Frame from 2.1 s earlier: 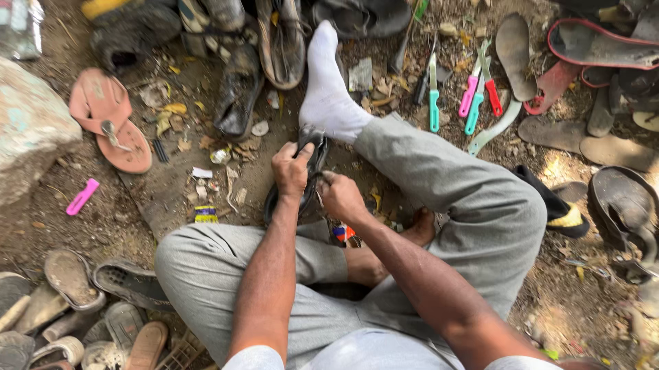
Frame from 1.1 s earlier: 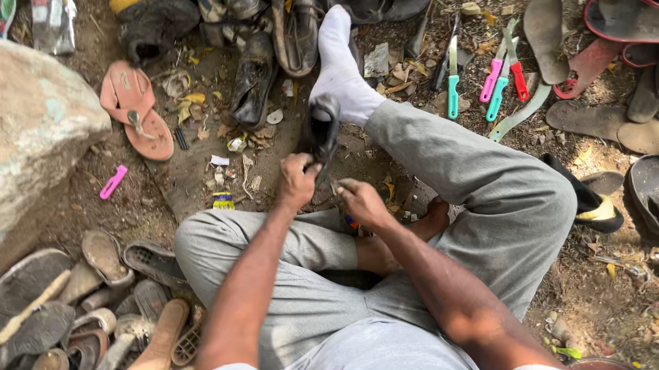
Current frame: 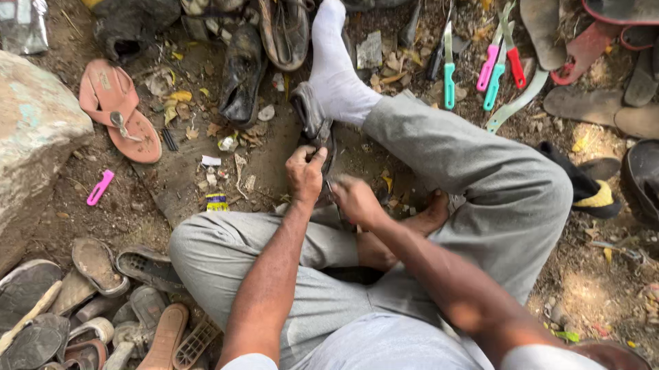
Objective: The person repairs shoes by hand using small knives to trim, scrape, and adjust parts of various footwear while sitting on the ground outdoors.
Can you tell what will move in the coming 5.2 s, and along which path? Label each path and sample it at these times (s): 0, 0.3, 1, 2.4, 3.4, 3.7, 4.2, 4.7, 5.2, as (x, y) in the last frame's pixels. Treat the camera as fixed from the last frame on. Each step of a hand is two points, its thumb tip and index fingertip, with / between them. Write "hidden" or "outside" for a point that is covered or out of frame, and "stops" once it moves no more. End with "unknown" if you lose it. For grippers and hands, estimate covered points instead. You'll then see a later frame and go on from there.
blue-handled knife: (331, 187) (331, 211) (333, 179) hidden (363, 165) (338, 170) (357, 150) (349, 164) (342, 167)
black leather shoe: (313, 128) (297, 122) (263, 130) (259, 183) hidden hidden hidden hidden hidden
black stitched sole: hidden (318, 155) (318, 155) (318, 155) (325, 160) (327, 161) outside outside hidden
dusty black leather shoe: (241, 78) (241, 78) (241, 78) (241, 78) (241, 78) (241, 78) (241, 78) (227, 74) (262, 152)
left hand: (322, 151)/(319, 152) (309, 142)/(309, 144) (302, 154)/(276, 152) (281, 183)/(270, 201) (338, 133)/(317, 145) (313, 161)/(311, 175) (39, 327)/(34, 292) (234, 104)/(220, 104) (268, 152)/(267, 153)
right hand: (334, 186)/(332, 183) (333, 223)/(335, 222) (339, 191)/(338, 178) (303, 186)/(293, 171) (372, 181)/(370, 164) (346, 180)/(342, 160) (367, 169)/(363, 146) (357, 177)/(352, 159) (353, 186)/(348, 162)

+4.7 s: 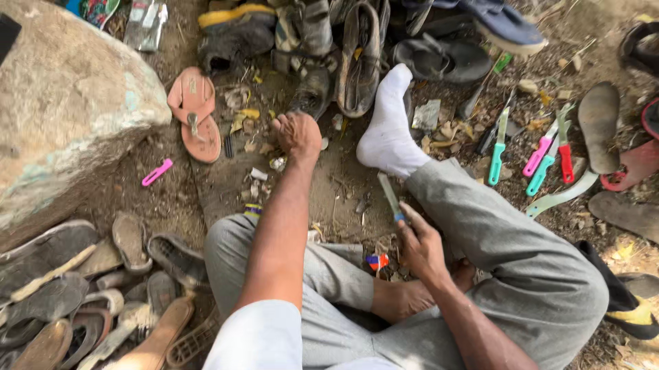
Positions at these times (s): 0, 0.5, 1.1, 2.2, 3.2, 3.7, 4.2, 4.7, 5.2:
blue-handled knife: (395, 208) (390, 209) (355, 192) (352, 198) (344, 189) (344, 188) (343, 214) (345, 239) (377, 247)
dusty black leather shoe: (311, 98) (318, 175) (327, 171) (328, 174) (334, 174) (326, 177) (333, 178) (342, 185) (376, 197)
left hand: (306, 124)/(294, 120) (322, 174)/(321, 174) (322, 178)/(322, 177) (328, 181)/(329, 191) (329, 180)/(328, 190) (322, 195)/(323, 197) (330, 191)/(324, 191) (342, 194)/(337, 195) (377, 203)/(378, 207)
right hand: (400, 222)/(400, 204) (396, 229)/(397, 206) (363, 212)/(359, 192) (360, 216)/(358, 202) (353, 218)/(351, 192) (356, 209)/(349, 192) (348, 230)/(345, 210) (347, 248)/(350, 230) (376, 261)/(383, 235)

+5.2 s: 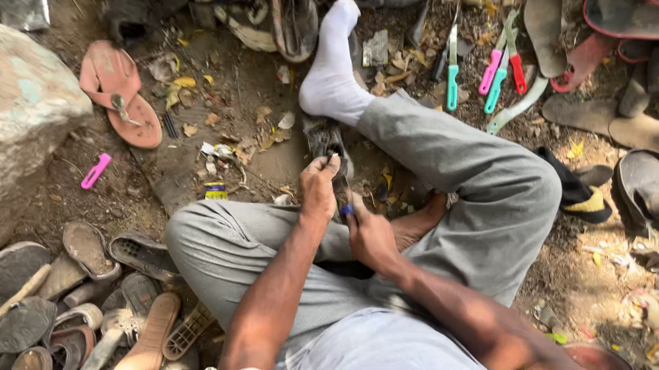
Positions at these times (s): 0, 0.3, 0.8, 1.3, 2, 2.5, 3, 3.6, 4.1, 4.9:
blue-handled knife: (346, 201) (358, 194) (361, 208) (365, 198) (345, 150) (339, 153) (339, 195) (353, 172) (344, 198) (354, 212)
dusty black leather shoe: (327, 152) (339, 150) (347, 158) (353, 161) (314, 137) (312, 137) (304, 128) (314, 120) (299, 119) (317, 130)
left hand: (335, 157)/(338, 160) (337, 152)/(341, 155) (330, 149)/(339, 150) (359, 175)/(356, 178) (323, 120)/(318, 136) (318, 117)/(315, 129) (293, 113)/(293, 112) (348, 141)/(323, 125) (318, 130)/(315, 119) (339, 159)/(318, 156)
right hand: (348, 215)/(349, 187) (359, 218)/(364, 190) (359, 220)/(366, 196) (367, 203)/(367, 188) (349, 157)/(347, 147) (341, 163)/(337, 155) (341, 202)/(339, 192) (352, 180)/(352, 167) (342, 204)/(343, 198) (360, 226)/(359, 210)

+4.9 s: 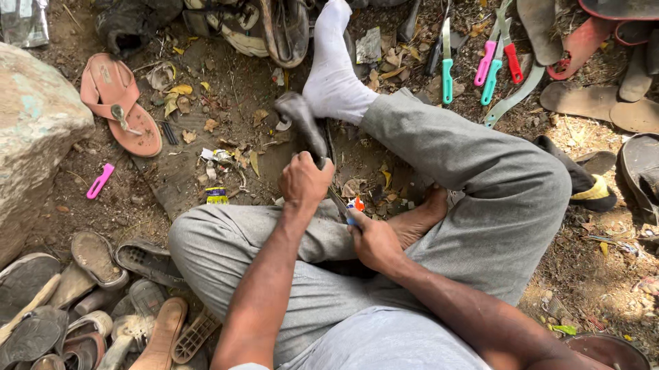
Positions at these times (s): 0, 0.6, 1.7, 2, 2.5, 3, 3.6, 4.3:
blue-handled knife: (345, 212) (359, 194) (340, 190) (324, 129) (336, 137) (344, 165) (367, 178) (357, 174)
dusty black leather shoe: (307, 132) (325, 118) (291, 135) (294, 155) (300, 156) (294, 181) (268, 166) (305, 179)
left hand: (329, 160)/(308, 157) (349, 131)/(338, 147) (317, 130)/(300, 120) (313, 136)/(300, 138) (310, 138)/(304, 146) (303, 159)/(298, 166) (265, 148)/(259, 154) (346, 165)/(313, 138)
right hand: (351, 225)/(350, 210) (356, 212)/(357, 203) (356, 216)/(348, 182) (351, 148)/(335, 129) (357, 151)/(339, 140) (363, 172)/(344, 159) (389, 193)/(375, 176) (366, 184)/(361, 167)

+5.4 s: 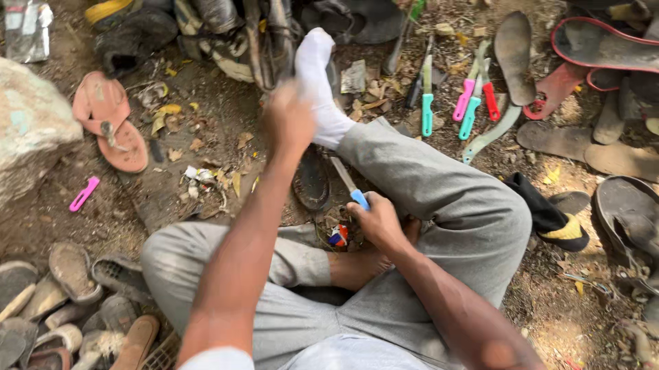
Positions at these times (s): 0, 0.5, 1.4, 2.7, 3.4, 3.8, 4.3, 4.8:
blue-handled knife: (352, 189) (353, 171) (347, 18) (313, 175) (309, 198) (309, 181) (292, 186) (283, 216)
black strapped sandal: (355, 21) (355, 21) (335, 8) (277, 161) (275, 160) (281, 157) stops
left hand: (309, 87)/(307, 86) (309, 168)/(308, 183) (232, 141)/(222, 132) (288, 169)/(279, 157) (281, 167)/(276, 168) (284, 167)/(277, 166) (281, 170)/(277, 173) (278, 168)/(276, 168)
right hand: (350, 204)/(359, 202) (334, 185)/(346, 190) (333, 23)/(342, 40) (322, 186)/(320, 184) (319, 206)/(322, 217) (312, 191)/(312, 183) (292, 192)/(294, 200) (283, 221)/(284, 213)

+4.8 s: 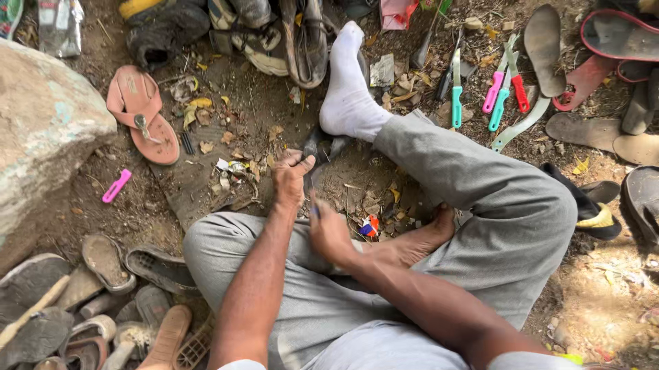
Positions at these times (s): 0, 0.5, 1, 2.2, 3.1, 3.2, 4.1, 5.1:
blue-handled knife: (314, 206) (337, 212) (334, 208) (355, 194) (356, 190) (354, 193) (356, 214) (365, 216)
black strapped sandal: (319, 151) (327, 157) (321, 166) (343, 156) (343, 162) (342, 161) (340, 162) (355, 153)
left hand: (312, 158)/(310, 158) (323, 182)/(328, 181) (323, 197)/(317, 193) (350, 156)/(350, 163) (335, 158)/(340, 154) (333, 157)/(338, 152) (351, 191)/(342, 189) (372, 148)/(365, 152)
right hand: (314, 210)/(315, 203) (335, 214)/(330, 218) (334, 209)/(332, 217) (351, 200)/(353, 201) (355, 200)/(359, 200) (352, 203)/(356, 202) (357, 220)/(355, 224) (364, 221)/(364, 218)

